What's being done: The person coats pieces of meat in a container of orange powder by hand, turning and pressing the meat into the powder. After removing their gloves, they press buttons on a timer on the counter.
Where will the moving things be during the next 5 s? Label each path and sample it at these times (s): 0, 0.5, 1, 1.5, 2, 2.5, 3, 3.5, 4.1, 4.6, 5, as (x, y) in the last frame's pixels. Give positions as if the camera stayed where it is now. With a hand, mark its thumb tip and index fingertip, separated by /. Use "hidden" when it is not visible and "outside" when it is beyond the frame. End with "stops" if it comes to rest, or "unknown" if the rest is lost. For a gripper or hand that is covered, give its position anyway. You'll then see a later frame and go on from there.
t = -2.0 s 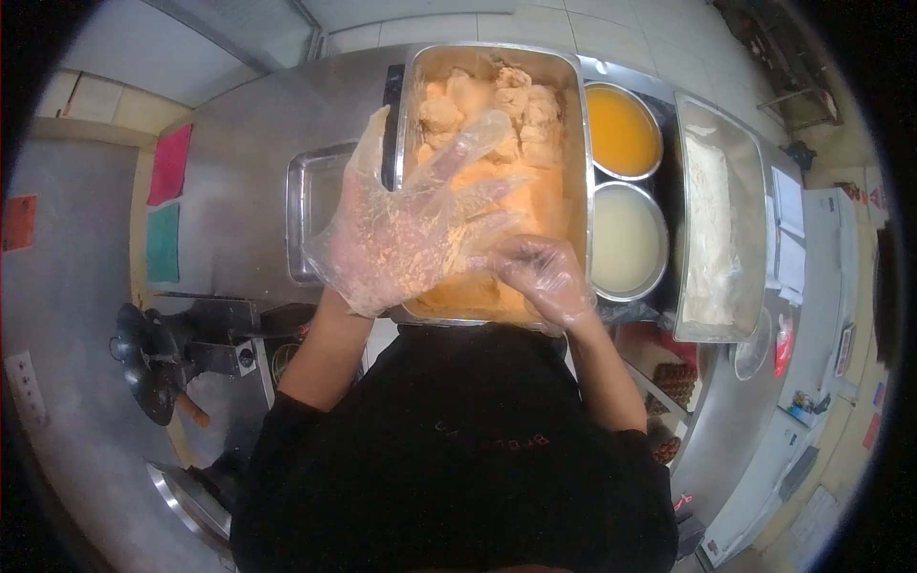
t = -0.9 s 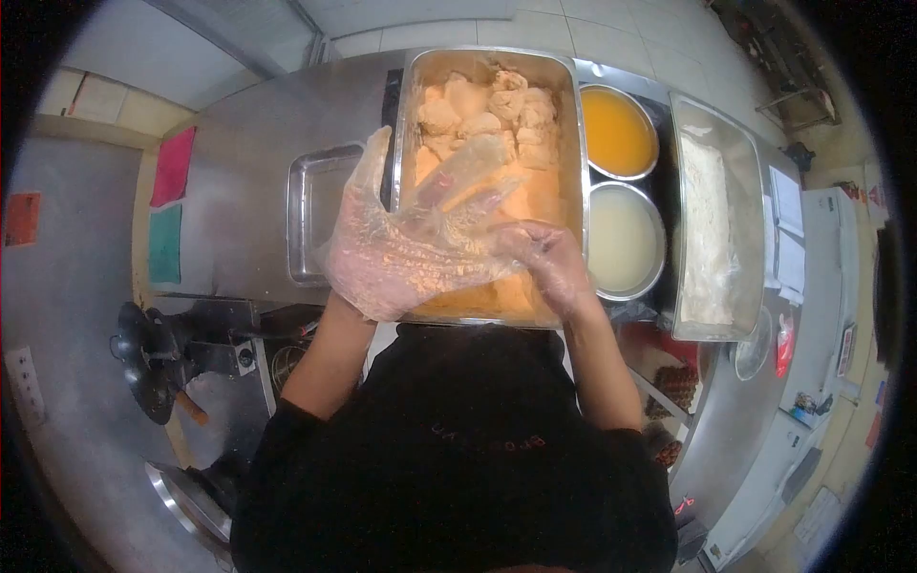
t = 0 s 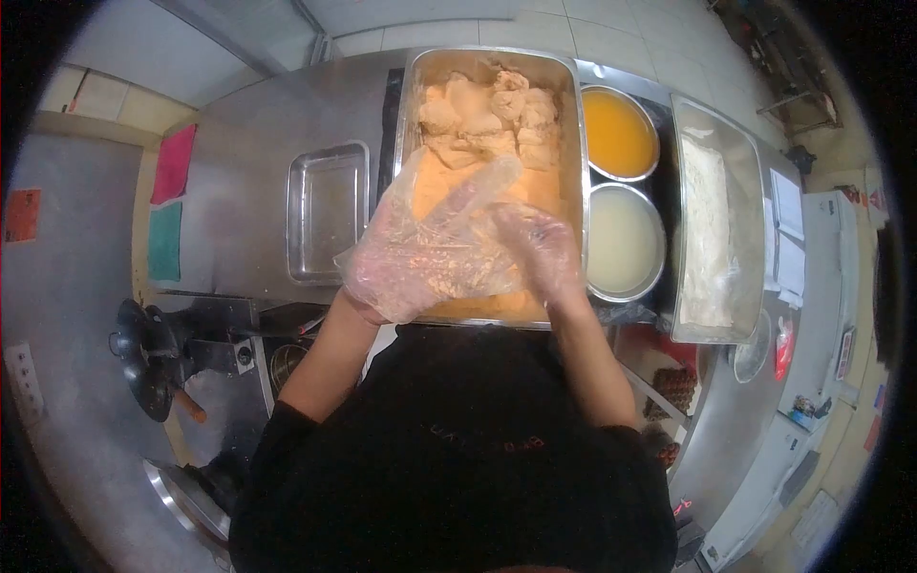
left hand: (389, 184)/(437, 152) (392, 232)/(439, 205) (404, 243)/(450, 230) (421, 250)/(427, 233) (458, 196)/(471, 194) (485, 245)/(489, 243) (462, 240)/(479, 239) (466, 264)/(477, 271) (453, 292)/(458, 288) (450, 278)/(453, 269) (458, 265)/(475, 254)
right hand: (496, 218)/(492, 204) (525, 193)/(518, 183) (527, 178)/(521, 182) (514, 194)/(534, 180) (474, 266)/(475, 203) (499, 245)/(517, 198) (520, 245)/(480, 208) (547, 256)/(497, 214) (534, 269)/(485, 223) (530, 268)/(484, 223) (596, 285)/(553, 217)

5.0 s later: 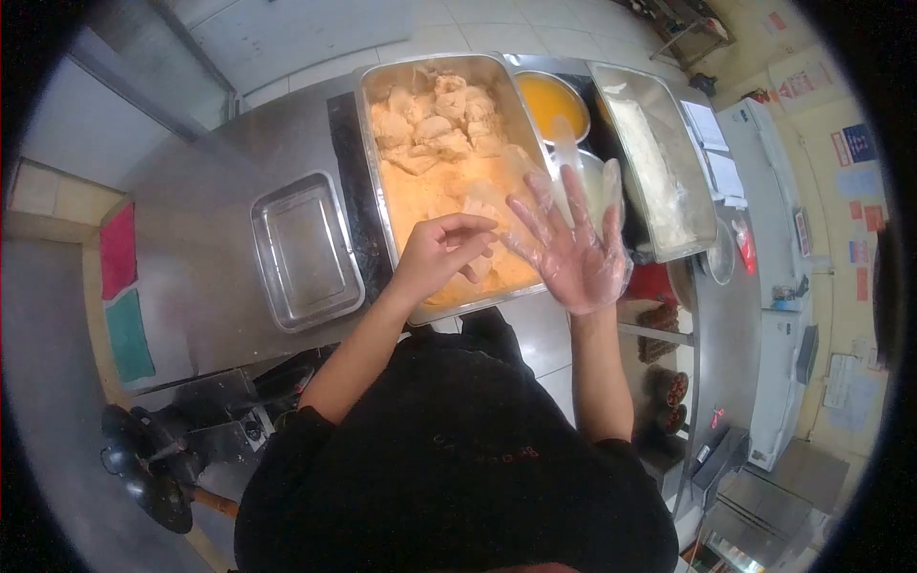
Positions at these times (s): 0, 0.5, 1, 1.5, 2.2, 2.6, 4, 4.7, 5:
left hand: (484, 234)/(492, 222) (497, 245)/(496, 233) (484, 238)/(478, 225) (467, 202)/(472, 192) (480, 154)/(454, 137) (550, 367)/(540, 339) (723, 440)/(731, 439) (711, 449)/(720, 445) (711, 449)/(720, 444)
right hand: (616, 201)/(558, 164) (636, 219)/(573, 173) (634, 225)/(564, 181) (619, 234)/(557, 194) (519, 267)/(522, 245) (590, 385)/(594, 357) (705, 458)/(713, 458) stops

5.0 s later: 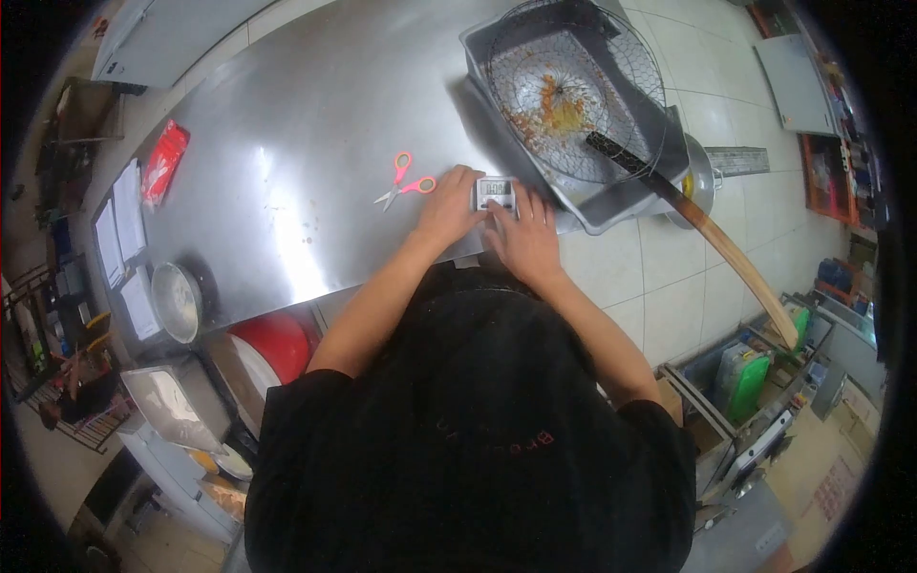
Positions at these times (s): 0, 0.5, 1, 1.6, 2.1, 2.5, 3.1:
left hand: (483, 210)/(481, 173) (481, 210)/(480, 172) (482, 209)/(479, 173) (523, 296)/(512, 293) (662, 340)/(663, 324) (690, 284)/(680, 277) (750, 293)/(740, 287)
right hand: (490, 231)/(494, 200) (488, 228)/(491, 197) (485, 228)/(489, 197) (580, 331)/(584, 326) (623, 401)/(628, 400) (661, 395)/(655, 397) (713, 387)/(709, 385)

